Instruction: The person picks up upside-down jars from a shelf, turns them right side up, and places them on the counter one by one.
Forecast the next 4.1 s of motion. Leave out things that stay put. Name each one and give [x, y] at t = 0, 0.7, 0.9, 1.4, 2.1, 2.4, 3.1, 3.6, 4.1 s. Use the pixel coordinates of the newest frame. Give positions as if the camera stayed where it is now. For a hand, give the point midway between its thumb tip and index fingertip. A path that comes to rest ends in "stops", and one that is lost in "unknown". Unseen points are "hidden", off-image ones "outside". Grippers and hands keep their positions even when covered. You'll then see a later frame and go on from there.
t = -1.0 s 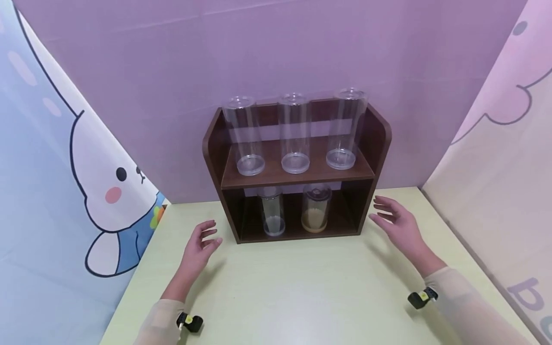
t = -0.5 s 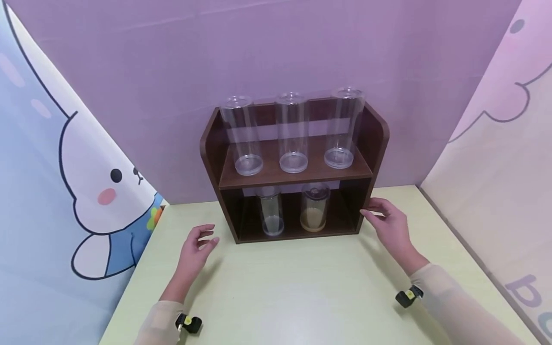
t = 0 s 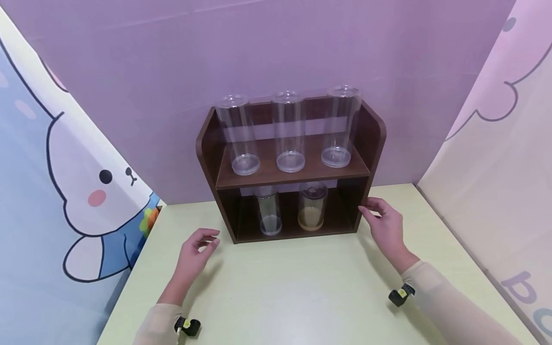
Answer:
clear jar with clear lid: [268, 210] [268, 210] [268, 210] [268, 210] [268, 210] [268, 210] [269, 210] [271, 211] [272, 221]
left hand: [216, 237] [242, 241] [249, 238] [257, 227] [262, 217] [264, 216] [266, 213] [267, 216] [268, 228]

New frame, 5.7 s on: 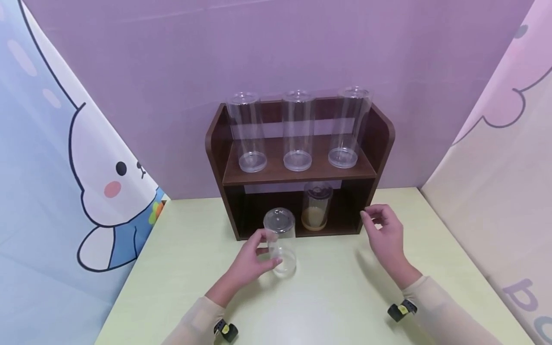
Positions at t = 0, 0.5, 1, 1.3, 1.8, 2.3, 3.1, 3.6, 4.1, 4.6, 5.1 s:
clear jar with clear lid: [281, 241] [287, 244] [291, 246] [291, 246] [293, 247] [294, 245] [293, 230] [293, 229] [289, 229] [287, 233] [286, 236]
left hand: [277, 250] [281, 252] [285, 253] [287, 253] [287, 253] [287, 251] [277, 244] [277, 244] [269, 238] [261, 235] [261, 233]
right hand: [363, 213] [315, 227] [294, 227] [291, 228] [286, 230] [289, 227] [310, 207] [314, 206] [315, 215] [312, 230] [309, 240]

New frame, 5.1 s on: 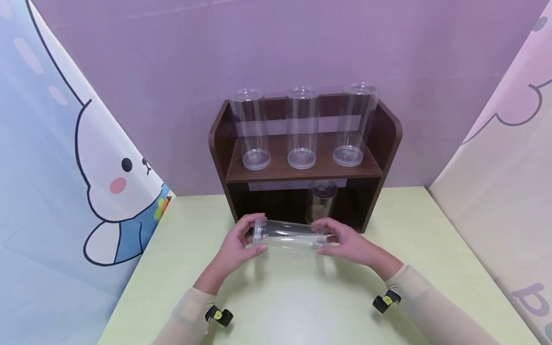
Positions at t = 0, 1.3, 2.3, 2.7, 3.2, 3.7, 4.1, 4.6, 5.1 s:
clear jar with clear lid: [289, 235] [286, 236] [284, 236] [275, 243] [253, 238] [244, 236] [246, 236] stops
left hand: [264, 232] [264, 225] [269, 221] [266, 223] [250, 220] [243, 217] [246, 218] [249, 220] [250, 222]
right hand: [313, 239] [307, 247] [301, 253] [303, 254] stops

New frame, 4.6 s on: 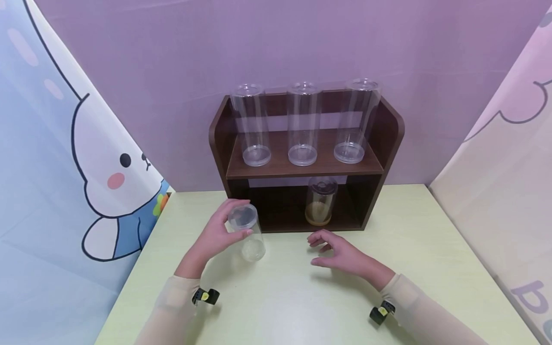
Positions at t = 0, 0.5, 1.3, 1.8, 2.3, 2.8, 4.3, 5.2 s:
left hand: [249, 217] [250, 219] [247, 216] [233, 211] [223, 206] [222, 198] [223, 186] [223, 187]
right hand: [308, 252] [307, 252] [308, 252] [308, 252] [310, 253] [310, 253] [316, 242] [330, 203]

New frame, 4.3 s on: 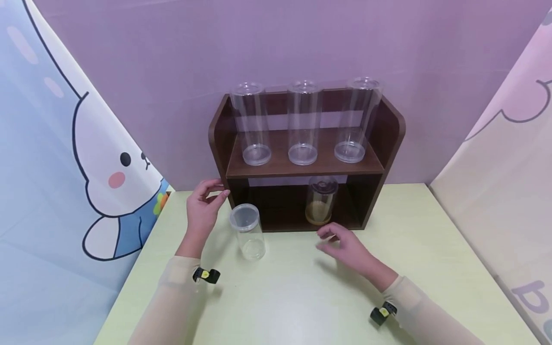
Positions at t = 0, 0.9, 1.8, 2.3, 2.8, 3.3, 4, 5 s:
clear jar with wooden lid: [321, 200] [321, 200] [321, 200] [321, 200] [321, 200] [321, 201] [321, 201] [322, 212]
right hand: [316, 242] [331, 202] [326, 189] [325, 187] [323, 197] [320, 205] [318, 208] [321, 220]

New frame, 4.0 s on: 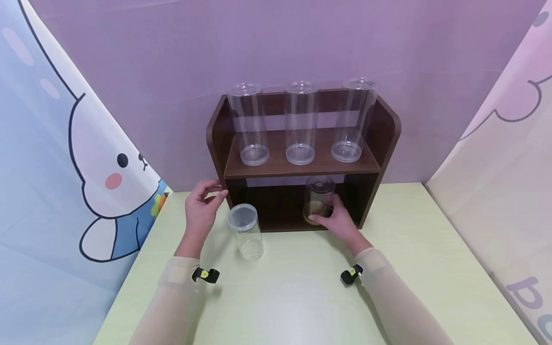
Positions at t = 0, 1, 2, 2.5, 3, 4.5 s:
clear jar with wooden lid: [318, 200] [320, 211] [316, 224] [312, 231] [307, 238] [302, 243]
left hand: [221, 186] [214, 187] [254, 212] [289, 226] [299, 227] [297, 236]
right hand: [316, 208] [318, 219] [315, 232] [311, 239] [305, 246] [307, 251]

